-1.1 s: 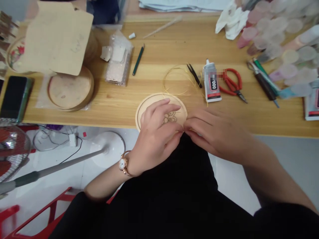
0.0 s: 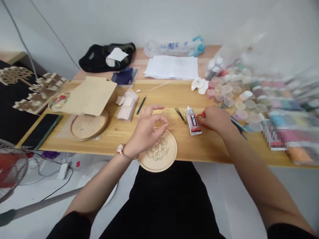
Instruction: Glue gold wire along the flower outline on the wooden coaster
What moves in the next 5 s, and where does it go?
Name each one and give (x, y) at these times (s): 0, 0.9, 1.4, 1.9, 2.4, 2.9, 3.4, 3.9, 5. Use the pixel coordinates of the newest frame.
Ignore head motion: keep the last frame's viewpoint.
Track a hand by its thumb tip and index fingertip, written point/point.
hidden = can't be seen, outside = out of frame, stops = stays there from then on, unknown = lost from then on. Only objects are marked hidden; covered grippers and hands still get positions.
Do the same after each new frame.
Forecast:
red-handled scissors: (202, 118) (189, 69) (189, 72) (182, 72) (180, 74) (178, 71) (211, 132) hidden (212, 130)
coil of gold wire: (168, 118) (166, 115) (167, 116) (166, 116) (166, 116) (165, 117) (165, 116) (157, 100) (156, 102)
left hand: (165, 124)/(166, 125) (168, 100)/(168, 101) (169, 101)/(169, 102) (168, 101)/(167, 102) (168, 102)/(168, 104) (164, 97)/(163, 99) (164, 117)/(163, 114) (154, 103)/(153, 105) (169, 166)/(170, 166)
right hand: (203, 119)/(206, 120) (190, 50)/(194, 62) (190, 48)/(190, 66) (178, 46)/(183, 68) (174, 52)/(182, 71) (172, 54)/(182, 70) (212, 132)/(214, 136) (206, 121)/(204, 121) (172, 164)/(173, 167)

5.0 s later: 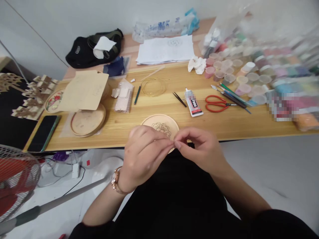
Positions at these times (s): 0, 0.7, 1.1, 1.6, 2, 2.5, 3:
short piece of gold wire: (174, 142) (179, 160) (178, 157) (178, 157) (177, 152) (171, 144) (149, 165)
left hand: (172, 144)/(172, 144) (176, 159)/(177, 159) (178, 158)/(178, 157) (175, 158)/(179, 158) (172, 156)/(175, 153) (165, 145)/(169, 146) (146, 166)/(148, 168)
right hand: (175, 142)/(176, 145) (184, 162)/(182, 164) (180, 158)/(177, 164) (180, 156)/(180, 160) (177, 151)/(183, 159) (170, 142)/(174, 148) (198, 95)/(187, 97)

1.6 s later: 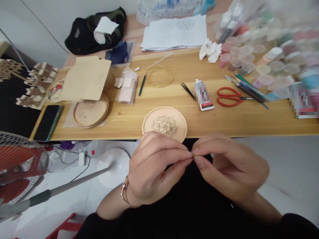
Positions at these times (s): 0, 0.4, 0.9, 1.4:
short piece of gold wire: (193, 155) (189, 149) (179, 139) (155, 160)
left hand: (188, 156)/(194, 157) (183, 154)/(188, 150) (174, 141)/(178, 142) (151, 161)/(154, 163)
right hand: (193, 155)/(195, 159) (189, 149)/(196, 158) (178, 137)/(182, 143) (211, 86)/(197, 89)

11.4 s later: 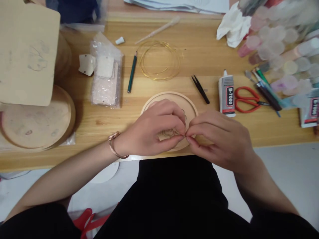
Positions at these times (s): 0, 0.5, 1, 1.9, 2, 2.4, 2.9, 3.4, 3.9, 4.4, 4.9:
black tweezers: (201, 89) (201, 89) (201, 89) (201, 89) (201, 85) (268, 140) (220, 141) (217, 141) (218, 136) (225, 132) (221, 125)
short piece of gold wire: (185, 135) (195, 171) (201, 133) (190, 126) stops
left hand: (185, 135)/(185, 138) (194, 172)/(192, 180) (188, 146)/(185, 131) (169, 141)/(177, 132) (168, 141)/(177, 132) (175, 146)/(183, 143) (200, 157)/(192, 140) (198, 154)/(191, 140) (191, 150)/(193, 141) (184, 144)/(190, 140) (172, 146)/(181, 143)
right hand: (189, 134)/(188, 139) (199, 170)/(197, 175) (203, 133)/(202, 135) (199, 96)/(200, 75) (202, 94)/(195, 76) (262, 144)/(248, 125) (208, 139)/(207, 132) (207, 138)/(202, 133) (207, 134)/(203, 132) (210, 132)/(207, 128) (207, 128)/(203, 126)

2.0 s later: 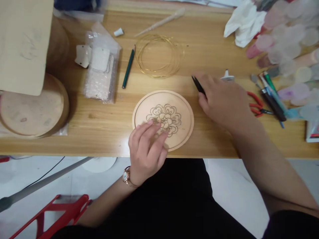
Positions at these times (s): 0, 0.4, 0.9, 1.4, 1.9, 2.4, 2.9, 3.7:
black tweezers: (199, 86) (258, 159) (211, 150) (208, 150) (210, 144) (217, 139) (212, 130) (207, 127)
left hand: (158, 141)/(167, 134) (164, 147)/(171, 145) (188, 161)/(183, 143) (187, 158)/(181, 143) (179, 153)/(182, 145) (174, 146)/(180, 143) (161, 147)/(171, 145) (171, 147)/(168, 135)
right hand: (199, 96)/(194, 76) (248, 158)/(235, 136) (198, 144)/(197, 137) (197, 143)/(192, 138) (199, 139)/(194, 136) (202, 137)/(198, 132) (199, 132)/(193, 130) (194, 131)/(189, 133)

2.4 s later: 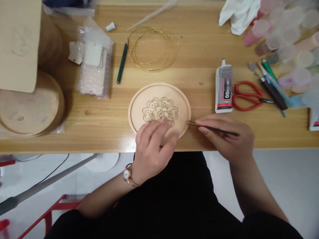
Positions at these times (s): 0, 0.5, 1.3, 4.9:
black tweezers: (213, 129) (208, 120) (202, 116) (209, 128)
left hand: (171, 140)/(177, 136) (158, 141)/(167, 138) (168, 141)/(165, 128) (166, 123)/(174, 117)
right hand: (199, 129)/(195, 123) (195, 124)/(189, 121) (190, 122)/(185, 124) (195, 129)/(188, 132)

